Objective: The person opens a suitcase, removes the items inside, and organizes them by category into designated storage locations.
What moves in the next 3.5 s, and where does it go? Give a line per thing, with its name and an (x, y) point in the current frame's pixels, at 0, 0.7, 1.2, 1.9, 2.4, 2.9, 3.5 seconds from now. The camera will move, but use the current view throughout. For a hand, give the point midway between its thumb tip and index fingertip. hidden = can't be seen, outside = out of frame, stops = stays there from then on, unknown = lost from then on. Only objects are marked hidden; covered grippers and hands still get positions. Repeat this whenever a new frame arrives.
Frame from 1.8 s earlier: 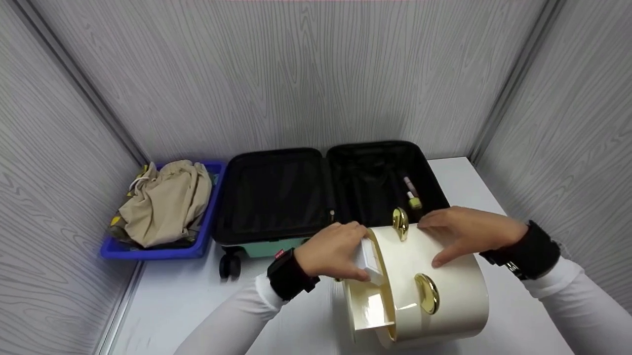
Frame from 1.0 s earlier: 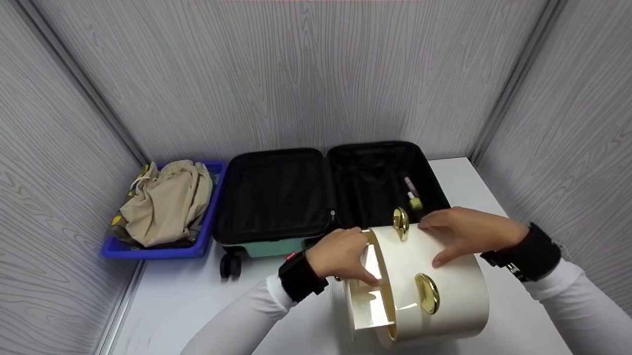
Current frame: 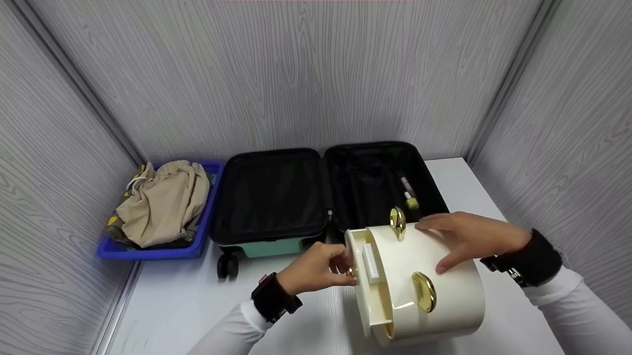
left hand: (349, 271) (371, 269) (370, 285) (346, 290) (329, 292) stops
right hand: (422, 244) (423, 243) (428, 245) (430, 247) (424, 249) (422, 241) (414, 170)

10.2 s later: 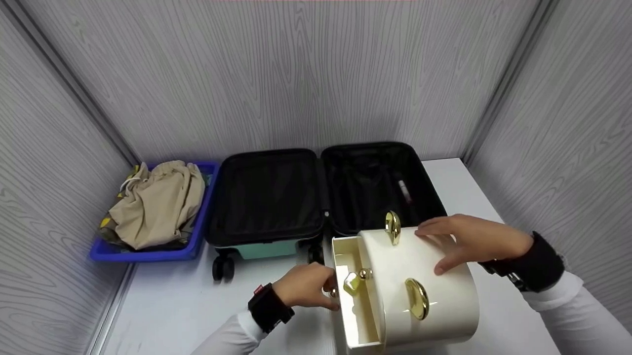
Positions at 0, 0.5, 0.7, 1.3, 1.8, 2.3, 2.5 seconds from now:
left hand: (331, 295) (358, 291) (354, 293) (349, 302) (317, 306) (311, 308) (311, 307)
right hand: (421, 249) (421, 248) (421, 249) (420, 252) (420, 253) (414, 250) (412, 216)

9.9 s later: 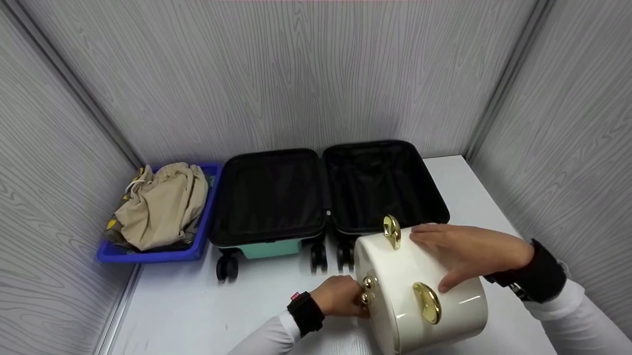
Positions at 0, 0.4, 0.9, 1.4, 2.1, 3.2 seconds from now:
cream drawer organizer with gold ears: (420, 290) (450, 289) (472, 280) (478, 278) (501, 280) hidden
left hand: (360, 306) (394, 317) (424, 319) (433, 329) (334, 224) unknown
right hand: (420, 258) (454, 241) (456, 286) (470, 288) (500, 288) unknown

